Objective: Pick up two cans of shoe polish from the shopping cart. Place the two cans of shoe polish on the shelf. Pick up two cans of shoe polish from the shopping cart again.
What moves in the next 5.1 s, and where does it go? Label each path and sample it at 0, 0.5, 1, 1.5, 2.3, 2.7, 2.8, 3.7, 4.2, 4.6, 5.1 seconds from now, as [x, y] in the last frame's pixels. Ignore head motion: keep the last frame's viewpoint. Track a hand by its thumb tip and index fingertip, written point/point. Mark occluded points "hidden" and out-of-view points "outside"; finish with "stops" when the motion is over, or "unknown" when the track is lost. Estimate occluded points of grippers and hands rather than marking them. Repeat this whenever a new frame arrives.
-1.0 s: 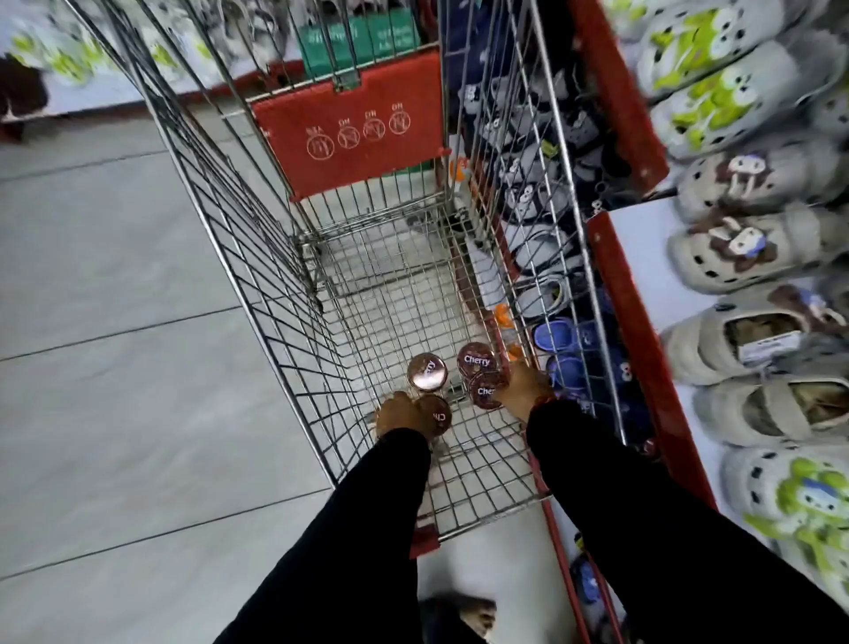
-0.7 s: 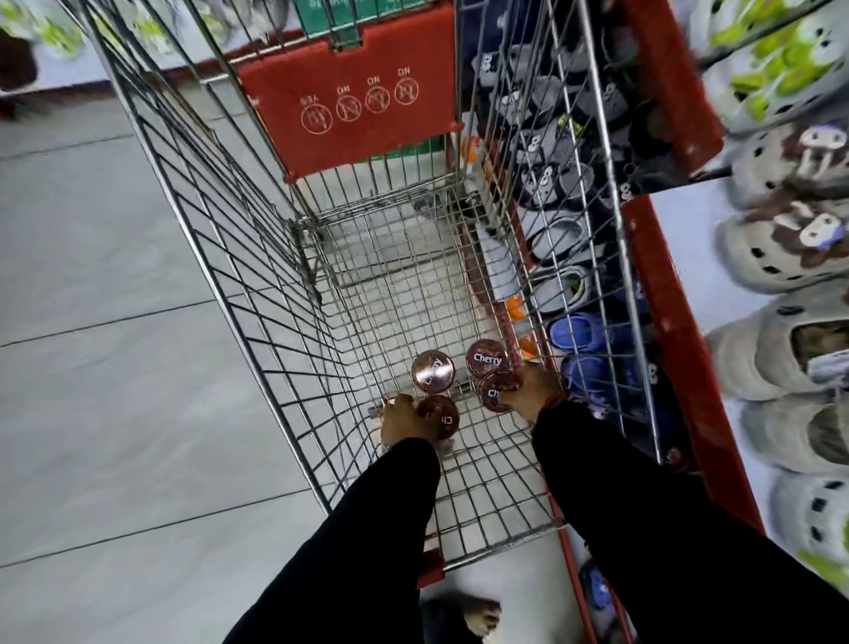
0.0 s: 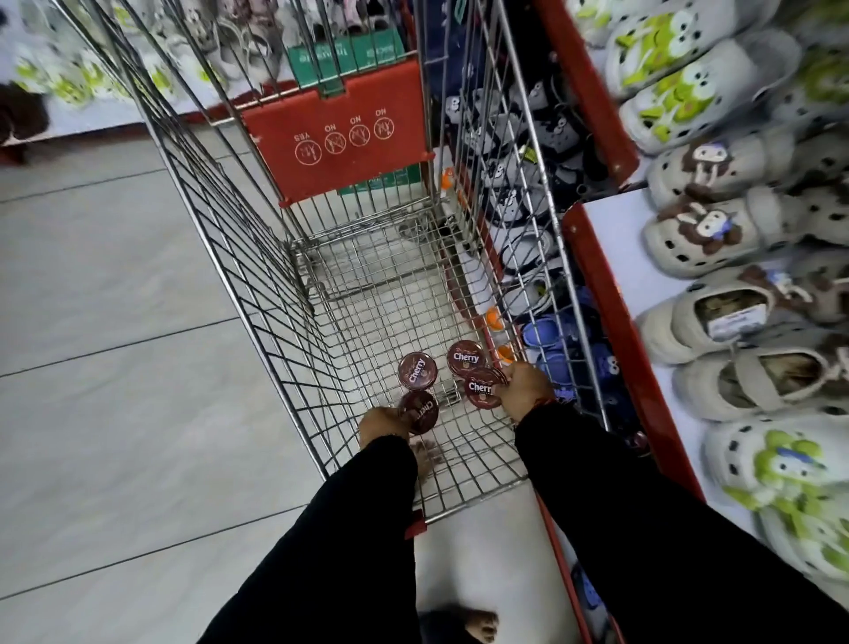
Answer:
round Cherry shoe polish tin: [418, 410] [451, 398] outside hidden hidden hidden hidden hidden hidden hidden hidden
round Cherry shoe polish tin: [484, 386] [554, 372] hidden hidden hidden hidden hidden hidden hidden hidden hidden
left hand: [415, 408]/[408, 421] [435, 402]/[427, 398] outside unknown
right hand: [496, 387]/[505, 379] [586, 394]/[591, 374] unknown

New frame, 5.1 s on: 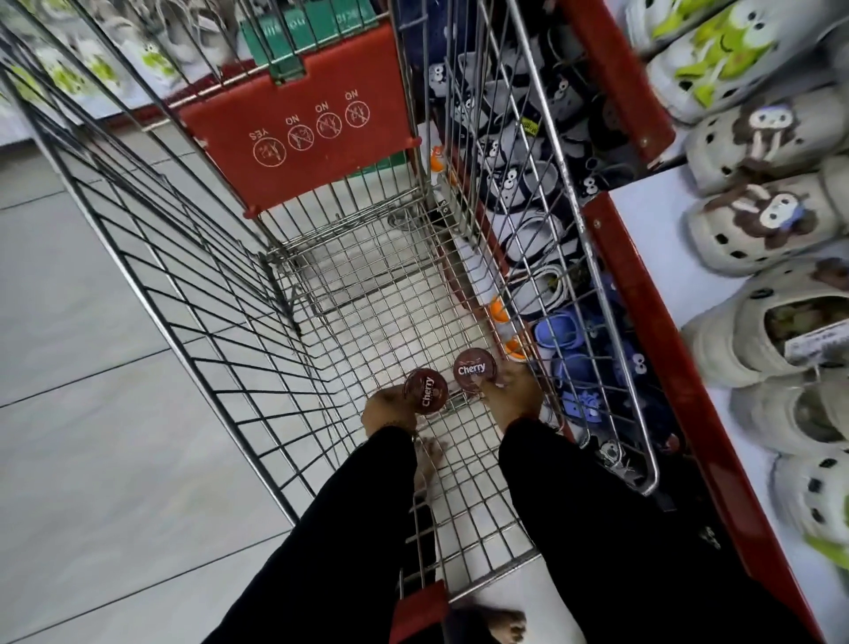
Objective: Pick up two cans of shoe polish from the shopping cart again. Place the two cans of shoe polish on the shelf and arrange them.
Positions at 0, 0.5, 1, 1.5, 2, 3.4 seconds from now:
round Cherry shoe polish tin: [424, 390] [415, 398] outside hidden hidden hidden
round Cherry shoe polish tin: [475, 369] [489, 396] outside hidden hidden hidden
left hand: [416, 389]/[407, 391] [409, 413]/[404, 413] outside/[629, 536] unknown
right hand: [474, 383]/[492, 376] [499, 423]/[507, 413] outside unknown

